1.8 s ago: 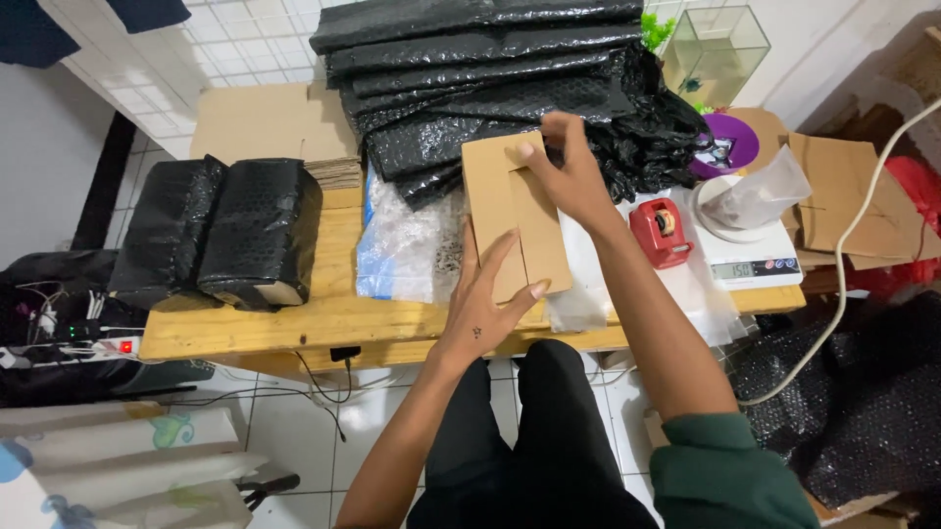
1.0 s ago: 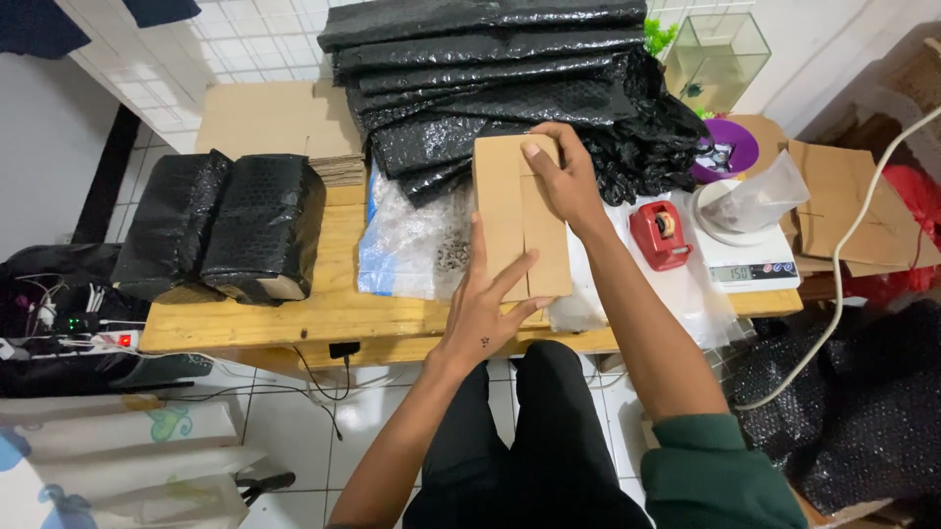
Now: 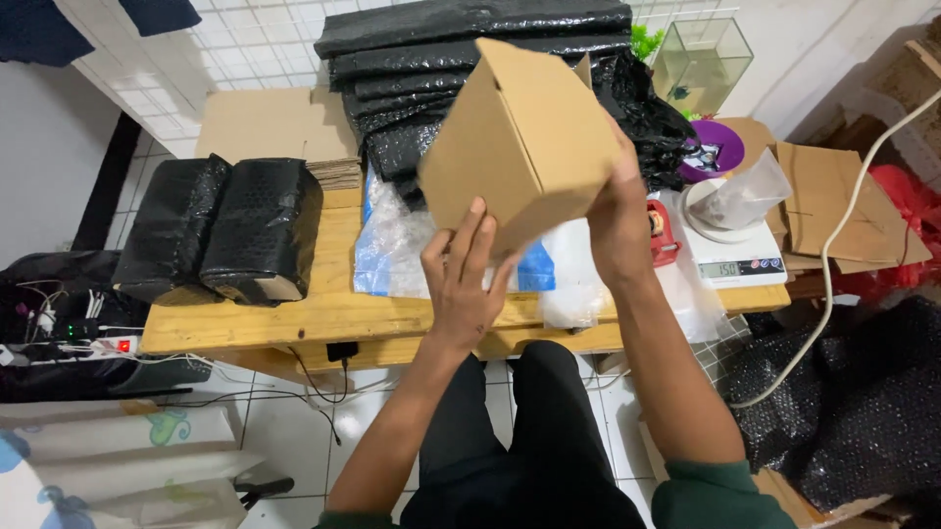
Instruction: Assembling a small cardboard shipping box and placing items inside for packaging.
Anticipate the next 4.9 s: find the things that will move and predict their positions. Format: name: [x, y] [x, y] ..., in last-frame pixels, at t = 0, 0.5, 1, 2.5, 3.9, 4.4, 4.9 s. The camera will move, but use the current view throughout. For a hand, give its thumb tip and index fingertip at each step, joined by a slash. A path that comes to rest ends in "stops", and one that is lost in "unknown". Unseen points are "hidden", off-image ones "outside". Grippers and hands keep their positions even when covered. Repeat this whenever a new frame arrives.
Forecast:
small brown cardboard box: [518, 150] [515, 201] [510, 225] [504, 234] [511, 247] stops
left hand: [520, 254]/[494, 220] [454, 244]/[462, 220] [496, 252]/[466, 232] [458, 258]/[463, 251] [520, 325]/[502, 318] stops
right hand: [619, 151]/[590, 104] [572, 264]/[568, 214] [546, 246]/[554, 214] [553, 270]/[560, 229] [510, 192]/[523, 175] stops

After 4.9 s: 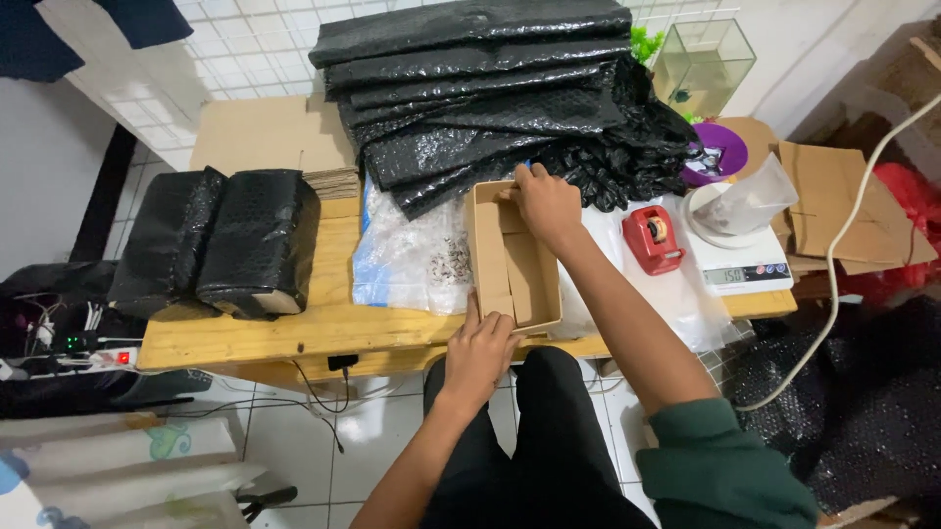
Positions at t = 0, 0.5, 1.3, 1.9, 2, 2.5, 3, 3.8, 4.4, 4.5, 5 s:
small brown cardboard box: [513, 259] [515, 258] [520, 251] [530, 248] [534, 249] [523, 255] stops
black plastic bag: hidden hidden hidden [667, 104] [697, 47] [609, 211] [534, 268] [529, 284] [561, 254] [568, 252] [585, 263]
left hand: [525, 335]/[505, 335] [527, 333]/[506, 336] [539, 363]/[523, 293] [540, 327]/[539, 287] [545, 323]/[543, 290] [536, 251]/[513, 188] [489, 226]/[486, 217] [489, 225]/[490, 220] [484, 275]/[473, 250] [474, 278]/[467, 258] [474, 287]/[455, 286]
right hand: [512, 195]/[526, 188] [512, 195]/[526, 188] [574, 146]/[585, 136] [713, 90]/[708, 100] [751, 67]/[739, 75] [674, 198]/[663, 208] [609, 248]/[601, 248] [600, 257]/[591, 217] [639, 190]/[632, 183] [665, 182]/[658, 177] [719, 190]/[703, 192]

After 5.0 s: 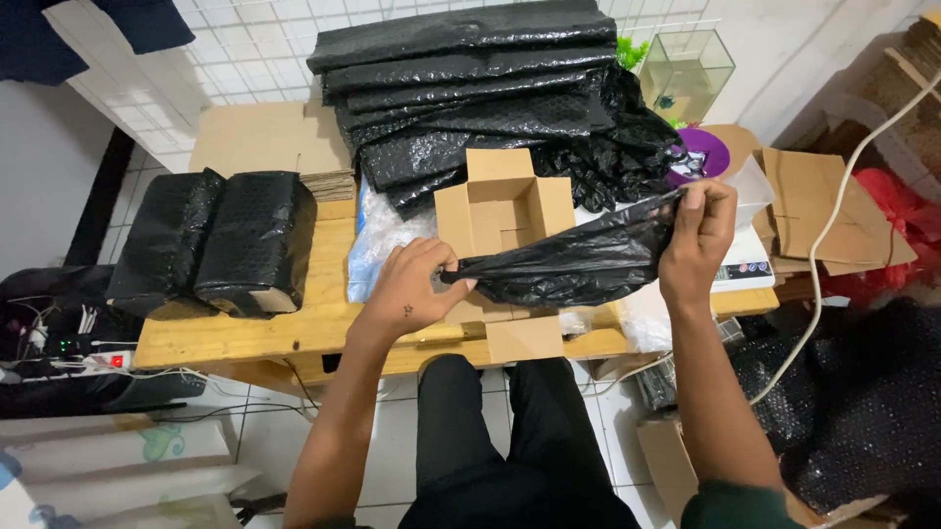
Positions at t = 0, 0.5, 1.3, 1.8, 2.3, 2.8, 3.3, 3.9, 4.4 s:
black plastic bag: [573, 259] [576, 255] [552, 264] [537, 285] [532, 291] [522, 283] [524, 279] [532, 250] [550, 238]
left hand: [466, 283]/[448, 282] [461, 264]/[457, 256] [471, 245]/[436, 253] [479, 259]/[452, 260] [468, 263]/[429, 254] [425, 251]/[401, 249] [446, 223]/[432, 218] [448, 183]/[439, 182] [455, 269]/[433, 232]
right hand: [698, 188]/[684, 190] [726, 191]/[709, 198] [701, 189]/[690, 213] [585, 282]/[583, 227] [596, 263]/[602, 256] [608, 243]/[612, 247] [591, 238]/[608, 211] [471, 321]/[480, 329] [503, 291]/[496, 290]

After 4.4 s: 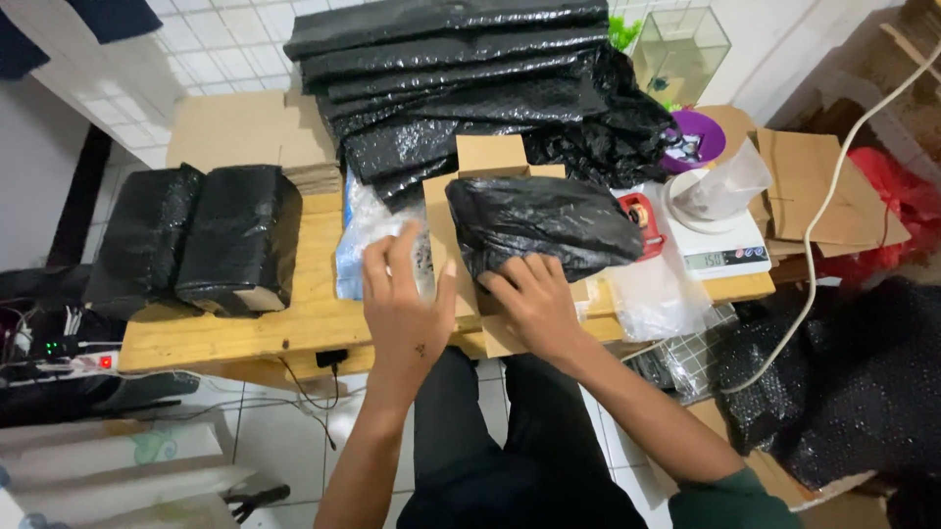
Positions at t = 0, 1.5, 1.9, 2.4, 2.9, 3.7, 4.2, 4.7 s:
black plastic bag: [541, 228] [507, 213] [533, 223] [529, 237] [518, 252] [546, 235] stops
left hand: [443, 263]/[418, 226] [449, 275]/[458, 265] [430, 269]/[447, 264] [418, 260]/[429, 245] [412, 248]/[419, 229] [471, 284]/[475, 251] [492, 282]/[495, 253] [518, 284]/[523, 217]
right hand: [494, 284]/[487, 282] [595, 241]/[601, 233] [636, 231]/[651, 220] [650, 227]/[664, 218] [623, 337]/[595, 328] [600, 174]/[606, 177] [576, 154]/[587, 153] [545, 246]/[542, 204]

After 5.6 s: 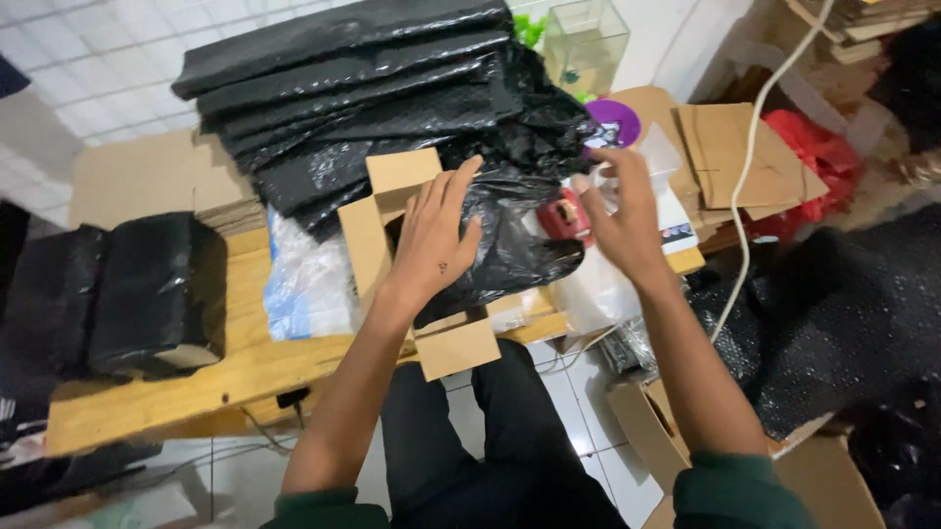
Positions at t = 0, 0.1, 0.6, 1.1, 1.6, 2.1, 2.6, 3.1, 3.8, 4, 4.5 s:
clear plastic bag of small items: [647, 162] [647, 162] [647, 162] [644, 177] [644, 180] [641, 186] [645, 185] [645, 183] [646, 176] stops
left hand: [472, 221]/[479, 159] [508, 211]/[512, 146] [627, 163]/[620, 116] [629, 163]/[628, 157] [624, 156]/[620, 164] [620, 166]/[620, 155] [625, 159]/[616, 152] [622, 163]/[632, 153] [633, 164]/[638, 146] [634, 176]/[654, 151] [638, 147]/[645, 129]
right hand: [574, 182]/[590, 149] [629, 163]/[649, 134] [667, 157]/[680, 134] [674, 174]/[666, 162] [678, 164]/[678, 161] [675, 175]/[677, 171] [676, 174]/[673, 161] [677, 172]/[673, 167] [679, 162]/[671, 149] [678, 176]/[673, 170] [672, 145]/[671, 138]

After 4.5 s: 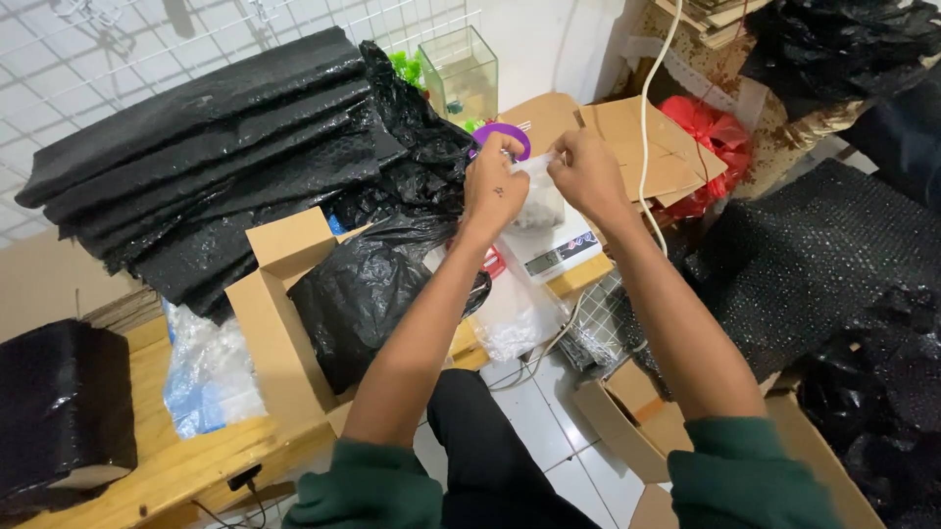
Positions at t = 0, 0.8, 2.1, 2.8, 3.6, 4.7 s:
clear plastic bag of small items: [537, 194] [537, 176] [540, 177] [543, 176] [540, 175] [250, 374]
left hand: [517, 175]/[520, 155] [503, 130]/[507, 122] [490, 130]/[493, 128] [495, 122]/[511, 125] [503, 92]/[515, 100] [169, 292]/[247, 301]
right hand: [555, 163]/[554, 156] [563, 121]/[580, 113] [599, 115]/[598, 116] [591, 118]/[591, 116] [567, 127]/[561, 141] [316, 243]/[327, 267]

